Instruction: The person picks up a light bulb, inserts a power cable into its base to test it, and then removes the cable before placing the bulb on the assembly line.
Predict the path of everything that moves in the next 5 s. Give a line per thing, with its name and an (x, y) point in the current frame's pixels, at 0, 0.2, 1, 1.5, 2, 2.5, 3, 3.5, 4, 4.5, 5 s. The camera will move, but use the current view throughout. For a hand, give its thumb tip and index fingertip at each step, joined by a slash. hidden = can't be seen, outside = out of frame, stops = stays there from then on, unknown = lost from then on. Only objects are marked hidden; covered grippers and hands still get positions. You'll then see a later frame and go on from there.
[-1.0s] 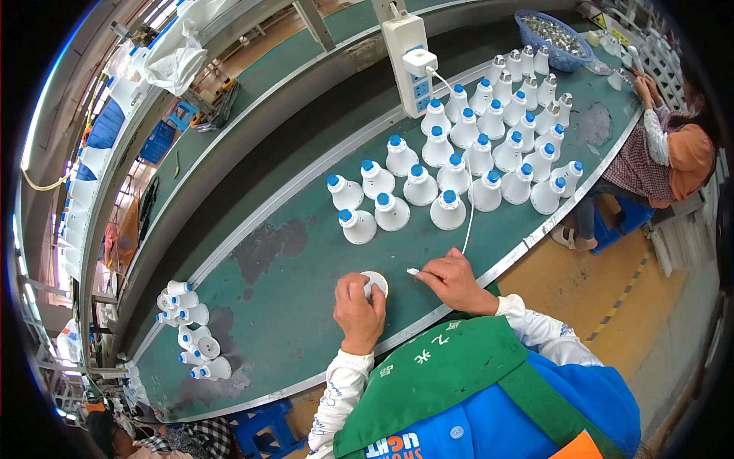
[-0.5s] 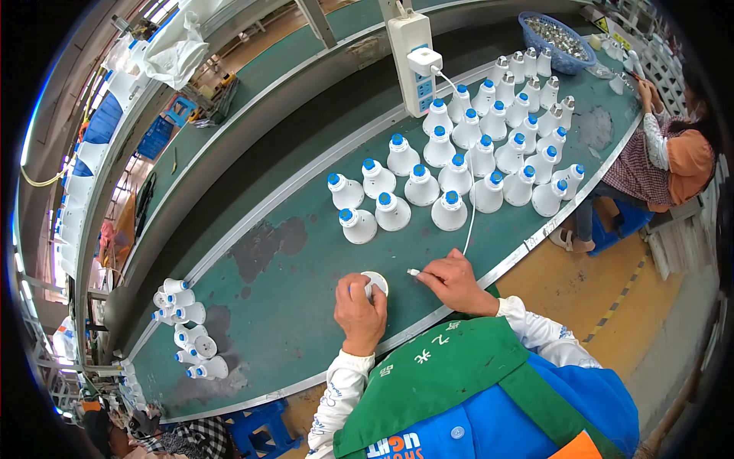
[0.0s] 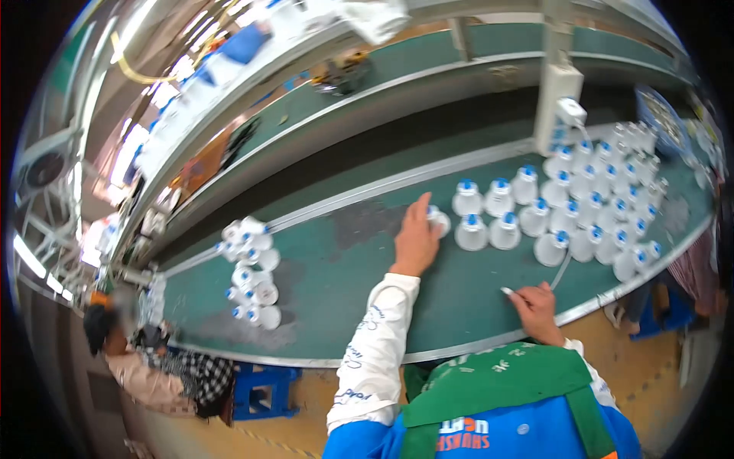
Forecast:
white light bulb with blue cap: (437, 221) (428, 223) (437, 286) (455, 290) (458, 288) stops
white light bulb with blue cap: (266, 317) (266, 317) (435, 288) (461, 290) stops
left hand: (439, 226)/(427, 199) (339, 251)/(308, 234) (442, 292)/(433, 269) (453, 309)/(462, 277) (455, 288)/(457, 275) (454, 292)/(456, 276) (455, 290)/(458, 275) (465, 293)/(455, 275) stops
right hand: (512, 296)/(517, 302) (511, 295)/(516, 302) (493, 297)/(498, 300) (483, 295)/(486, 298) (481, 296)/(483, 299) (473, 293)/(474, 296) (467, 288)/(470, 290) (473, 295)/(480, 298) (508, 297)/(514, 302) stops

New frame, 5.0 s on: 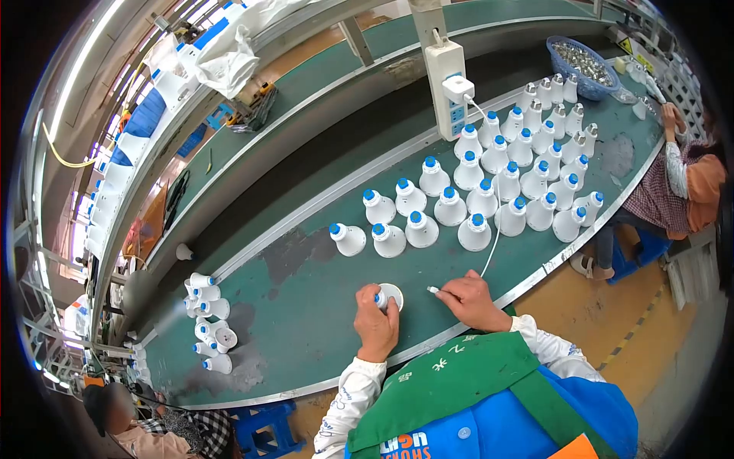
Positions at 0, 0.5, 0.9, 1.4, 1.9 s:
white light bulb with blue cap: (388, 298) (381, 282) (375, 268) stops
white light bulb with blue cap: (388, 298) (381, 282) (375, 268) stops
left hand: (389, 300)/(376, 287) (385, 283)/(369, 269) (294, 281)/(263, 271) (240, 351)/(221, 343) (324, 332)/(309, 306)

